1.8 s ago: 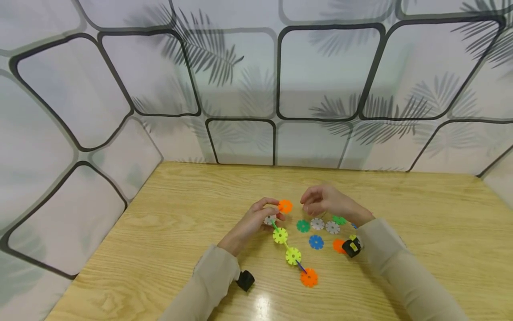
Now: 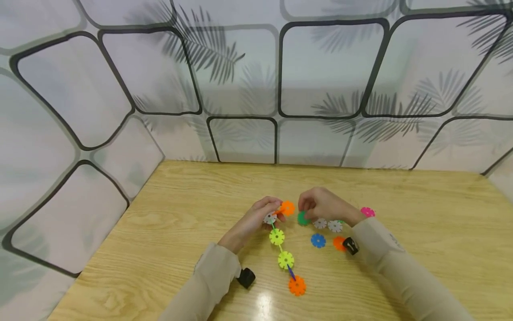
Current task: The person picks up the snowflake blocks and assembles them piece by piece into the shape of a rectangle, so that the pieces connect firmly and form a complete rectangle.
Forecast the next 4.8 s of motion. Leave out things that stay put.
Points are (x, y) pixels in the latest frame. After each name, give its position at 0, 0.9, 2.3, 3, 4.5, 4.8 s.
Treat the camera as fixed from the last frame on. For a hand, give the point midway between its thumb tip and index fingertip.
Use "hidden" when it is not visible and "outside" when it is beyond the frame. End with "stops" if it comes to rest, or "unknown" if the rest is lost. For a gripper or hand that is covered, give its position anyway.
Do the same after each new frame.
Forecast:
dark green snowflake block: (304, 218) (301, 207) (294, 210) (292, 210) (286, 201) (288, 202)
right hand: (303, 215) (301, 205) (295, 208) (293, 209) (298, 201) (301, 205)

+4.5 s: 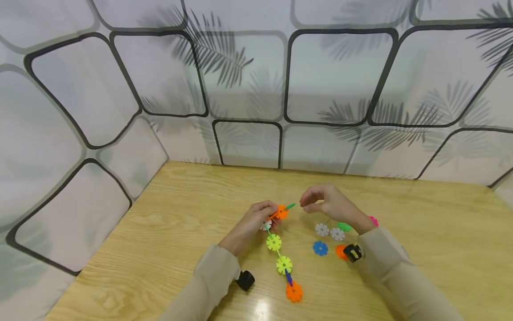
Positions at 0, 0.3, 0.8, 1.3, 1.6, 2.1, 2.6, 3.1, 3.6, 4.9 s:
white snowflake block: (321, 229) (321, 229) (321, 229) (321, 229) (322, 229) (321, 229) (321, 225) (316, 215) (310, 211) (300, 210)
right hand: (302, 207) (304, 211) (310, 215) (318, 221) (319, 224) (318, 229) (320, 226) (312, 214) (307, 208) (299, 205)

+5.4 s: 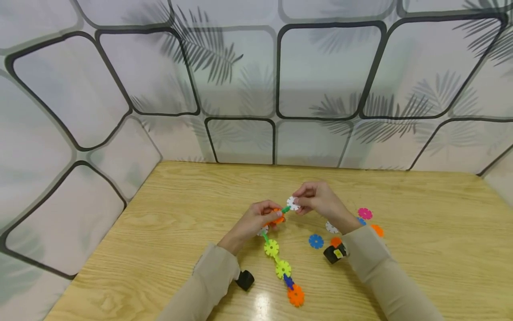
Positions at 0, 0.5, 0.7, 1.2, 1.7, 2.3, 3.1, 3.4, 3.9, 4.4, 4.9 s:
chain of multicolored snowflake blocks: (273, 250) (273, 251) (276, 255) (275, 253) (283, 252) (283, 251) (282, 252) (281, 253) (282, 255) (286, 257) (288, 258)
dark green snowflake block: (286, 210) (285, 210) (285, 212) hidden hidden hidden (273, 216) stops
white snowflake block: (293, 203) (291, 205) (291, 206) (281, 202) (275, 204) (274, 204) (275, 205) stops
blue snowflake block: (316, 241) (316, 241) (316, 241) (316, 241) (316, 241) (315, 242) (311, 223) (308, 211) (302, 208) (296, 208) (291, 209)
left hand: (283, 212) (283, 213) (283, 211) (278, 206) (275, 204) (276, 207) stops
right hand: (293, 200) (291, 201) (291, 200) (293, 202) (307, 220) (313, 238) (310, 224) (305, 210) (300, 205) (295, 205) (290, 204)

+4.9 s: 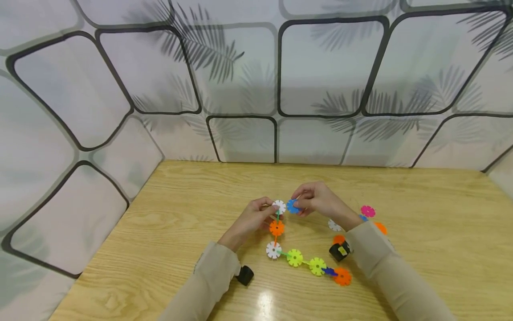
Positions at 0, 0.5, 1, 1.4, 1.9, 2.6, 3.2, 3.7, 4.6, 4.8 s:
right hand: (292, 202) (292, 205) (290, 209) (291, 211) (289, 211) (304, 203) (323, 205) (328, 213) (332, 223) (331, 226)

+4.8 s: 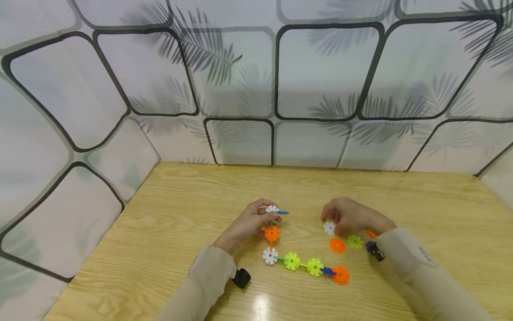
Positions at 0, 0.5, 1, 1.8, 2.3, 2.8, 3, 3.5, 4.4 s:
white snowflake block: (272, 210) (272, 210) (270, 211) (270, 211) (269, 212) (269, 212) (270, 214) (268, 214) (275, 221)
white snowflake block: (329, 228) (329, 228) (324, 219) (307, 211) (301, 213) (296, 214) (294, 215) (294, 214) (294, 219)
right hand: (328, 228) (329, 229) (321, 216) (305, 207) (299, 209) (295, 210) (294, 211) (294, 210) (293, 216)

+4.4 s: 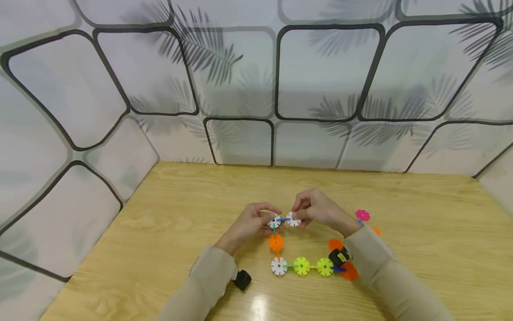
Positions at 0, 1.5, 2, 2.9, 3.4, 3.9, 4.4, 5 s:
pink snowflake block: (362, 215) (362, 215) (362, 215) (362, 215) (365, 215) (363, 212) (348, 208) (327, 205)
right hand: (292, 216) (331, 199) (353, 201) (364, 210) (363, 216) (360, 208) (343, 204) (324, 200)

